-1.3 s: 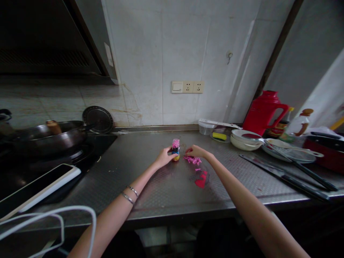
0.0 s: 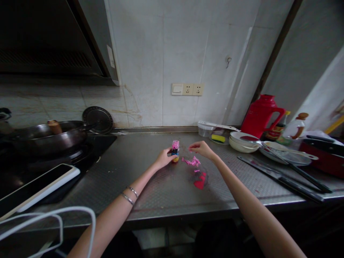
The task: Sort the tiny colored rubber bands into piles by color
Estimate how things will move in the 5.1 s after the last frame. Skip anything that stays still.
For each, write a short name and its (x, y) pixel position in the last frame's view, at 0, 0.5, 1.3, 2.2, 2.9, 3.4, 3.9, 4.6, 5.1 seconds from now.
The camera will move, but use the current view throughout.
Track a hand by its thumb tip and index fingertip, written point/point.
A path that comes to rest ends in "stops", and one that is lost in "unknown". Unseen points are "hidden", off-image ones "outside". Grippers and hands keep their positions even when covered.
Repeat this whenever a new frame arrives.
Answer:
pinch of pink rubber bands: (190, 149) (178, 138) (176, 142) hidden hidden hidden hidden hidden hidden
pinch of pink rubber bands: (194, 162) (194, 162) (194, 162) (194, 162) (193, 162) (191, 159) (180, 138) (175, 142) hidden
right hand: (190, 149)/(189, 150) (178, 136)/(177, 135) (178, 141)/(176, 141) (196, 157)/(195, 154) (195, 163)/(192, 163) (193, 159)/(191, 159) (183, 139)/(182, 139) (178, 141)/(176, 142) (174, 137)/(175, 143)

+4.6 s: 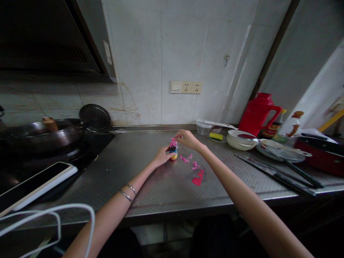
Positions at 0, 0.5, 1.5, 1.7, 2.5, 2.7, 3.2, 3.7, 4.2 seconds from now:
right hand: (176, 139)/(174, 140) (172, 135)/(174, 141) (173, 132)/(174, 141) (177, 131)/(176, 139) (199, 162)/(191, 160) (200, 164)/(193, 162) (199, 168)/(192, 164) (197, 166)/(194, 167) (197, 165)/(194, 167)

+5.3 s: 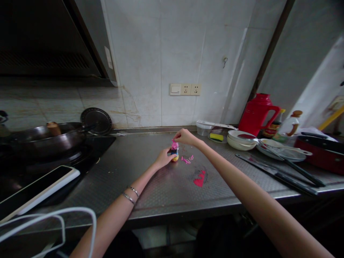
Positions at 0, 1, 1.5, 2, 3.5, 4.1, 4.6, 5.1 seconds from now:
pinch of pink rubber bands: (188, 160) (190, 157) (189, 158) (189, 159) (186, 159) (188, 155) (178, 137) (174, 141)
right hand: (176, 140)/(175, 141) (196, 154)/(193, 155) (193, 155)/(189, 156) (191, 155)/(188, 155) (190, 160)/(187, 161) (189, 156)/(187, 156) (181, 137)/(178, 137) (176, 140)/(173, 140)

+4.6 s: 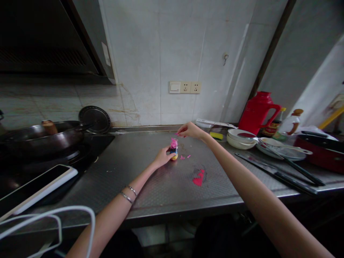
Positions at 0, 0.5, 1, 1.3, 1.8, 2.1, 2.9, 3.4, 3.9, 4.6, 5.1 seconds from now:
tiny pink rubber band: hidden hidden hidden hidden hidden hidden hidden hidden (158, 158) (160, 153) (172, 139)
left hand: (176, 154)/(176, 148) (175, 154)/(176, 148) (175, 154)/(176, 148) (175, 154)/(176, 147) (175, 154)/(176, 148) (175, 155)/(176, 148) (175, 157)/(176, 146) (175, 159)/(175, 149) (159, 157)/(158, 155) (161, 152)/(160, 153) (172, 138)/(171, 139)
right hand: (179, 136)/(177, 135) (175, 139)/(172, 139) (174, 132)/(176, 138) (171, 132)/(174, 142) (170, 133)/(173, 143) (180, 135)/(179, 138) (190, 156)/(184, 155) (184, 156)/(179, 152) (181, 158)/(179, 156) (184, 158)/(179, 159) (183, 157)/(180, 159)

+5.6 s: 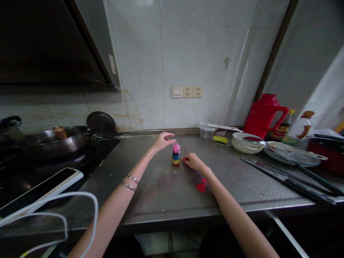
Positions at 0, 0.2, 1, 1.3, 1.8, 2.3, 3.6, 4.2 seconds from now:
small clear jar of colored rubber bands: (176, 154) (176, 154) (176, 154) (176, 154) (176, 154) (176, 154) (176, 155) (168, 150)
few pink rubber bands: (183, 161) (182, 160) (185, 142) (177, 137) (176, 143) hidden hidden hidden
left hand: (176, 142)/(175, 137) (177, 151)/(175, 140) (179, 156)/(177, 147) (180, 157)/(179, 152) (179, 157)/(179, 153) (179, 157)/(179, 154) (179, 157)/(179, 154) (173, 152)/(172, 150)
right hand: (186, 161)/(182, 163) (185, 161)/(182, 162) (186, 144)/(184, 142) (179, 138)/(177, 137) (176, 141)/(175, 142) (184, 134)/(176, 138) (185, 133)/(179, 142) (177, 148)/(177, 143)

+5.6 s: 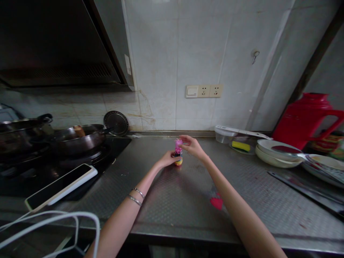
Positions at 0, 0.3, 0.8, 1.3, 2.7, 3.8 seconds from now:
right hand: (179, 145)/(179, 137) (179, 146)/(179, 138) (178, 147)/(181, 136) (178, 148)/(178, 138) (194, 135)/(186, 135) (192, 137)/(184, 137)

